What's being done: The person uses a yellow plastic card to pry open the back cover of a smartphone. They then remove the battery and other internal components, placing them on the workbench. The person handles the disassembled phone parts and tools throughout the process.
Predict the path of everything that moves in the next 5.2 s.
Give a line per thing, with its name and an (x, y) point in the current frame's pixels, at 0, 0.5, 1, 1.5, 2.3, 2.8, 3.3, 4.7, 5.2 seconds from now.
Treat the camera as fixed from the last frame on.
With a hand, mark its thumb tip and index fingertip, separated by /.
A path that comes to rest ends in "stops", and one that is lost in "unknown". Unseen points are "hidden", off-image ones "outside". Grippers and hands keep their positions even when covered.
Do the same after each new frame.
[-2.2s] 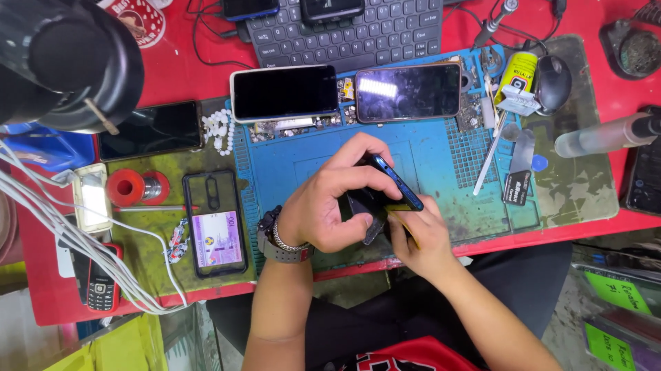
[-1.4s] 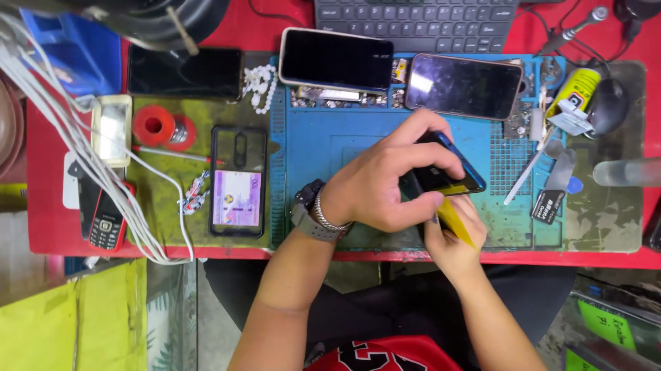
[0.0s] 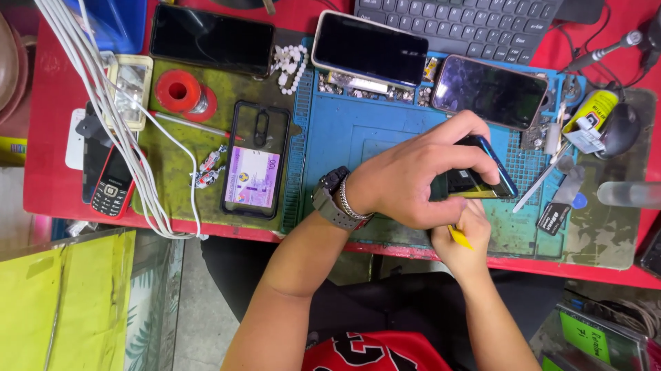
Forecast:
yellow plastic card: (460, 237) (461, 231) (461, 221) (520, 185) (509, 195) (566, 222) (544, 217) (546, 239) (551, 232)
dark blue smartphone body: (483, 170) (480, 168) (480, 165) (475, 148) (472, 180) stops
phone back cover: (439, 189) (437, 185) (446, 179) (462, 161) (485, 199) (496, 204) (480, 191) (467, 188) (471, 186)
left hand: (463, 201)/(490, 186) (461, 198)/(488, 182) (475, 191)/(489, 179) (474, 125)/(466, 106) (476, 199)/(464, 188) (490, 185)/(485, 189) (490, 194)/(493, 199) (476, 196)/(489, 200) (489, 195)/(492, 201)
right hand: (444, 214)/(449, 227) (445, 210)/(451, 226) (438, 203)/(448, 225) (490, 208)/(496, 204) (502, 211)/(507, 216) (522, 217)/(520, 218) (521, 211)/(523, 217) (521, 221)/(519, 224) (528, 224)/(527, 230)

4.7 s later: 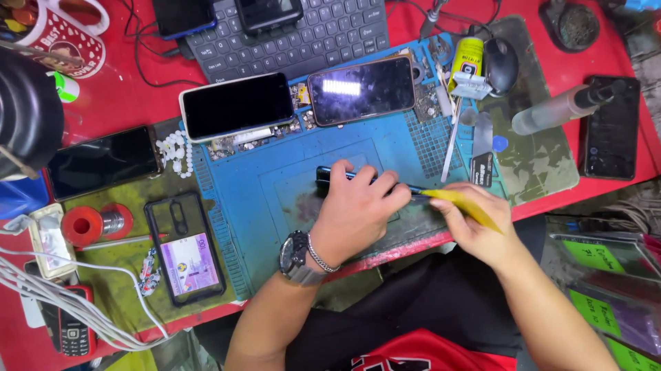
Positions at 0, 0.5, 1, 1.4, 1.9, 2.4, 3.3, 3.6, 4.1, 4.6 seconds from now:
yellow plastic card: (465, 206) (463, 199) (452, 208) (452, 219) (458, 216) (456, 217) (439, 207) (453, 196) (432, 206) (437, 222)
phone back cover: (372, 193) (369, 193) (370, 192) (371, 193) (371, 193) (374, 194) (382, 192) (382, 195) (385, 202) (393, 209)
left hand: (383, 196)/(396, 194) (387, 194)/(395, 197) (391, 194)/(394, 197) (390, 193)/(393, 199) (392, 191)/(393, 197) (395, 194)/(391, 201) (390, 184)/(386, 188) (386, 184)/(383, 189) (382, 187)/(377, 198) (378, 197)/(376, 206)
right hand: (436, 199)/(437, 201) (442, 200)/(443, 206) (446, 203)/(437, 210) (443, 208)/(431, 209) (443, 202)/(435, 208) (437, 204)/(432, 208) (429, 209)/(427, 210) (417, 203)/(426, 197) (435, 208)/(431, 208) (446, 224)/(430, 208)

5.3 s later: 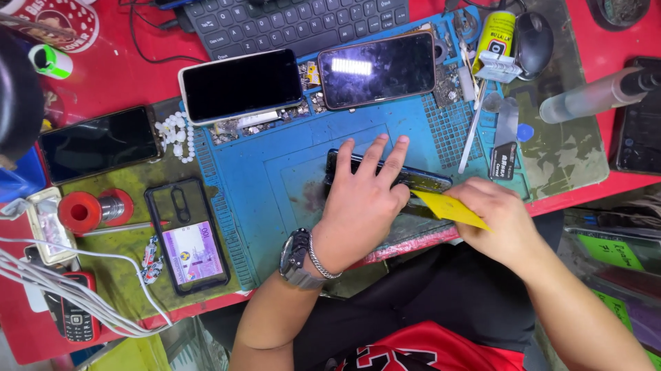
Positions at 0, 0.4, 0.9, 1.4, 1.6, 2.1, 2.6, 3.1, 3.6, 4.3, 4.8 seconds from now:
yellow plastic card: (451, 209) (447, 208) (439, 208) (517, 169) (508, 158) (508, 153) stops
dark blue smartphone body: (388, 173) (389, 170) (390, 171) (389, 170) (390, 169) (390, 172) (392, 170) (415, 163) (463, 164) (267, 218) (369, 196)
phone back cover: (408, 207) (411, 210) (409, 215) (410, 205) (410, 204) (404, 208) (381, 219) (313, 251) (251, 227) (201, 308) (250, 244)
left hand: (390, 194)/(389, 201) (384, 198)/(389, 206) (394, 196)/(393, 199) (392, 193)/(383, 202) (389, 194)/(382, 203) (392, 193)/(389, 196) (380, 224)/(389, 217) (312, 278)/(325, 251) (242, 237)/(216, 219) (171, 313)/(191, 287) (214, 253)/(230, 229)
right hand: (463, 214)/(445, 198) (448, 210)/(451, 216) (446, 206)/(436, 204) (484, 201)/(488, 191) (483, 192)/(484, 184) (426, 192)/(432, 166) (423, 176)/(420, 180) (458, 168)/(453, 175) (490, 119)/(475, 117) (243, 181)/(246, 180) (372, 156)/(367, 143)

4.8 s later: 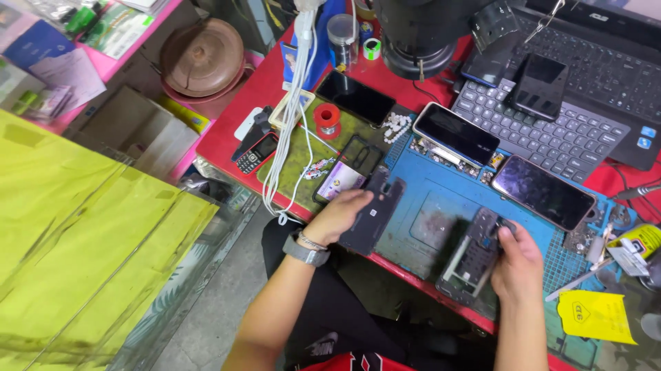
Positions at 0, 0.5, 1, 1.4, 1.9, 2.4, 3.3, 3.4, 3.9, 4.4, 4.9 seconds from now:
dark blue smartphone body: (472, 255) (463, 267) (488, 261) (490, 232) (481, 229) (501, 241) (485, 244) (491, 246) (487, 246) (479, 239) (473, 237)
phone back cover: (372, 211) (356, 175) stops
small metal screwdriver: (635, 193) (635, 193) (635, 193) (635, 193) (635, 193) (635, 193) (635, 193) (635, 193) outside (517, 204) (507, 209)
left hand: (371, 191)/(376, 192) (353, 159)/(341, 167) (489, 265)/(490, 257) (497, 238)/(497, 222) (463, 210)/(454, 193) (478, 256)/(470, 208) (454, 256)/(462, 209) (452, 256)/(460, 209) (448, 257)/(456, 211) (453, 254)/(457, 210) (452, 253)/(456, 209)
right hand: (502, 231)/(502, 223) (493, 242)/(490, 235) (522, 245)/(519, 238) (494, 250)/(492, 236) (554, 253)/(558, 237) (560, 259)/(569, 250) (546, 250)/(563, 241) (585, 236)/(603, 232) (632, 187)/(657, 193) (496, 211)/(527, 184) (486, 214)/(515, 188)

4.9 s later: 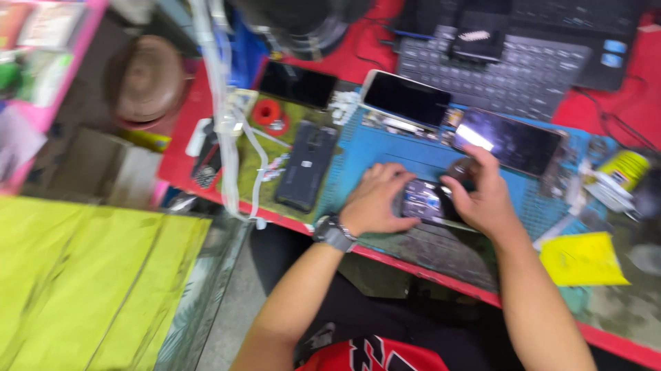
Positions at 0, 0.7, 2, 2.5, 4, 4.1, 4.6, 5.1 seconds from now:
dark blue smartphone body: (436, 204) (437, 210) (458, 209) stops
small metal screwdriver: (462, 170) (440, 173) (470, 159) stops
left hand: (417, 225)/(416, 178) (416, 224)/(415, 180) (443, 192)/(441, 190) (434, 198)/(438, 186) (436, 199)/(441, 185) (437, 199)/(442, 186) (439, 198)/(442, 186) (436, 192)/(435, 189)
right hand: (446, 179)/(467, 146) (432, 174)/(428, 161) (465, 166)/(479, 130) (457, 168)/(467, 138) stops

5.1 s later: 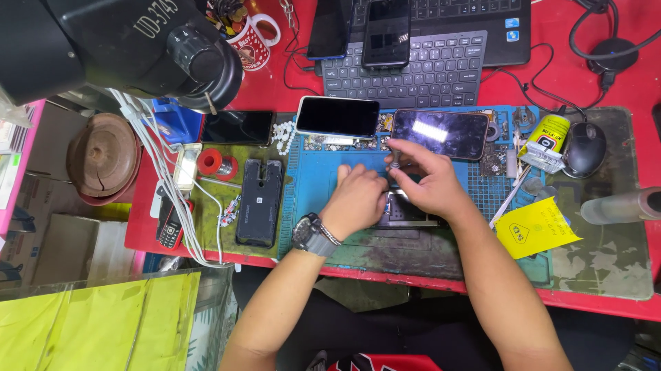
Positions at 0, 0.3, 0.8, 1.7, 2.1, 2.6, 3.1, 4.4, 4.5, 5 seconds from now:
small metal screwdriver: (393, 165) (385, 171) (385, 171) (385, 171) (395, 164) (414, 148) (411, 148) (376, 178) stops
left hand: (383, 198)/(382, 195) (379, 200)/(378, 194) (379, 201)/(379, 195) (380, 200)/(379, 194) (383, 198)/(381, 196) (390, 189)/(388, 192) (359, 175)/(351, 172) (324, 210)/(330, 189) (267, 213)/(271, 190) (239, 219)/(238, 200)
right hand: (392, 172)/(389, 142) (388, 176)/(380, 152) (388, 177)/(379, 154) (388, 178)/(379, 153) (394, 170)/(393, 141) (413, 154)/(418, 123) (410, 154)/(416, 124) (375, 183)/(370, 162) (374, 183)/(370, 162) (375, 181)/(368, 154)

